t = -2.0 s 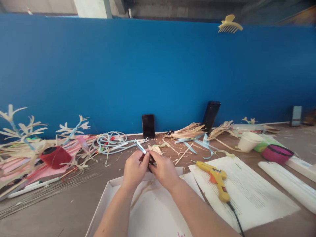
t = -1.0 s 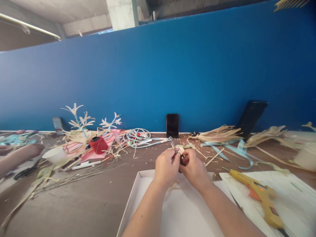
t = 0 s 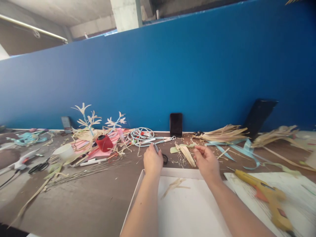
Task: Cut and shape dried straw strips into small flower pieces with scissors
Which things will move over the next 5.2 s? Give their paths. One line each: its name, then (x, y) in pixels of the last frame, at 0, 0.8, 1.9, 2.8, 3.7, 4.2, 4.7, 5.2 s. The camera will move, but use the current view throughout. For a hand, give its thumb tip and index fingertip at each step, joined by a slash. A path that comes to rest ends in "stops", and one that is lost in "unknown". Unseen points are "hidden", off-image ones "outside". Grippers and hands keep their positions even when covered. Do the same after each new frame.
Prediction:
long straw strip: (223, 154) (223, 154) (223, 154) (223, 154) hidden hidden (310, 220) (264, 190)
left hand: (159, 151)/(153, 144) (173, 158)/(175, 156) (161, 151)/(163, 148) (157, 153)/(159, 154) (161, 153)/(162, 154) (162, 154)/(164, 155) (166, 156)/(168, 158) (170, 158)/(171, 161)
right hand: (195, 149)/(194, 146) (184, 156)/(180, 152) (184, 159)/(178, 153) (204, 148)/(202, 144) (208, 150)/(211, 149) unknown

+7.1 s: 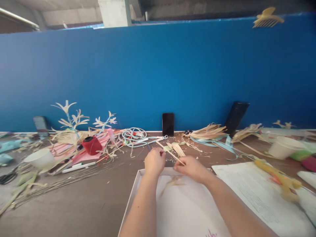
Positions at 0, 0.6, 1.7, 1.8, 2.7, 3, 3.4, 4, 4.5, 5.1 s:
long straw strip: (171, 153) (165, 166) (176, 150) (176, 151) (168, 143) (165, 146) (169, 142) (168, 149) (167, 145) (183, 136)
left hand: (163, 153)/(164, 154) (157, 152)/(158, 153) (174, 163)/(169, 167) (173, 165)/(170, 168) (163, 145)/(161, 150) (168, 148)/(166, 150) (171, 148)/(171, 151) (171, 154)/(173, 157) (172, 154)/(174, 159) (169, 154)/(171, 155)
right hand: (175, 166)/(176, 168) (183, 177)/(180, 181) (180, 171)/(180, 172) (180, 171)/(180, 172) (178, 153)/(171, 158) (173, 155)/(171, 148) (175, 154)/(171, 147) (175, 158)/(171, 150) (176, 157)/(171, 150) (186, 148)/(185, 141)

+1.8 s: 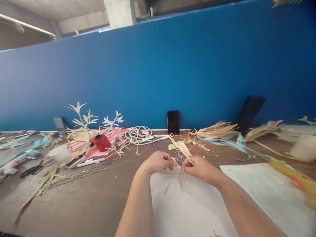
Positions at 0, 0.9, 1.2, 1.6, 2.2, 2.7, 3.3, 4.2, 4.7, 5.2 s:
long straw strip: (181, 150) (172, 142) (169, 144) (173, 141) (172, 147) (171, 144) (188, 134) (185, 138) (172, 146) (182, 139)
left hand: (177, 164)/(174, 166) (167, 143)/(165, 148) (172, 146)/(171, 149) (175, 147)/(175, 149) (175, 153)/(178, 156) (176, 153)/(178, 158) (173, 152)/(176, 154) (174, 154)/(176, 155) (175, 152)/(176, 157) (173, 155)/(175, 157)
right hand: (184, 170)/(185, 171) (181, 152)/(175, 157) (177, 154)/(175, 146) (179, 153)/(176, 146) (179, 157)/(175, 148) (180, 155)/(176, 149) (190, 147)/(190, 139) (189, 149)/(187, 141) (179, 156)/(175, 148) (189, 150)/(186, 143)

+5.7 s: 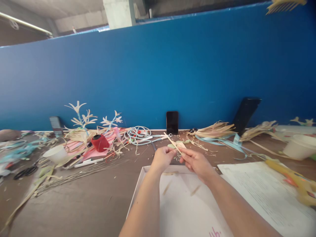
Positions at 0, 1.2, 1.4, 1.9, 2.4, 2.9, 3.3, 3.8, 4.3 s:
long straw strip: (173, 144) (183, 138) (183, 138) (175, 142) stops
short straw piece: (196, 190) hidden hidden (174, 151) (180, 150) hidden hidden hidden hidden
left hand: (176, 150)/(176, 154) (198, 206)/(200, 208) (191, 194)/(194, 196) (180, 155)/(177, 155) (117, 139)/(112, 137) (103, 145)/(111, 139) (109, 146)/(117, 139) (142, 141)/(148, 140) (108, 150)/(119, 145)
right hand: (181, 154)/(177, 147) (188, 148)/(186, 142) (189, 148)/(187, 141) (183, 153)/(179, 147) (181, 153)/(177, 151) (181, 153)/(177, 155) (181, 153)/(176, 152) stops

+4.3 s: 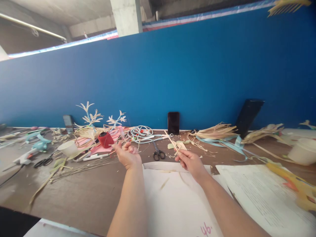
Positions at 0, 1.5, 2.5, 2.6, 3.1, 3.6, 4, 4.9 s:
long straw strip: (172, 142) (170, 144) (169, 146) (169, 147) (168, 147) (164, 152) (172, 143) (174, 140)
light blue ribbon: hidden hidden (96, 153) (104, 145) (143, 127) outside outside hidden
left hand: (112, 146)/(122, 142) (101, 150)/(109, 146) (109, 144)/(114, 144) (116, 139)/(121, 138) (148, 125)/(145, 125) outside/(299, 128) (155, 138)/(156, 135) (177, 153)/(178, 156)
right hand: (178, 152)/(174, 150) (177, 154)/(173, 151) (175, 155)/(172, 154) (175, 156)/(172, 155) (176, 156)/(171, 155) (174, 160)/(170, 159) (177, 153)/(173, 152) (180, 151)/(177, 150)

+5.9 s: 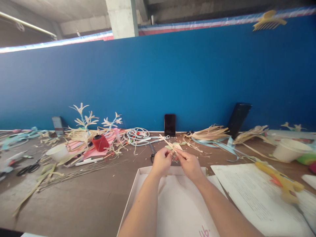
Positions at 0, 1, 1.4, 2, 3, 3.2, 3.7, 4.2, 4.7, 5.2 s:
long straw strip: (169, 144) (169, 144) (172, 141) (179, 141) (188, 136) (186, 136) (189, 138) (174, 139) (169, 146) (169, 145)
left hand: (172, 153)/(172, 157) (172, 153)/(174, 156) (172, 153)/(173, 157) (171, 151)/(172, 153) (177, 155)/(179, 157) (177, 154)/(178, 157) (178, 155)/(177, 160) (172, 150)/(173, 154) (173, 153)/(174, 155) (174, 152)/(174, 154)
right hand: (178, 153)/(174, 148) (176, 153)/(173, 149) (180, 152)/(177, 146) (182, 148)/(179, 146) (184, 147)/(187, 155) (183, 148)/(183, 153) (181, 148)/(181, 152) (181, 149)/(176, 149) (176, 153)/(174, 150) (177, 153)/(175, 149)

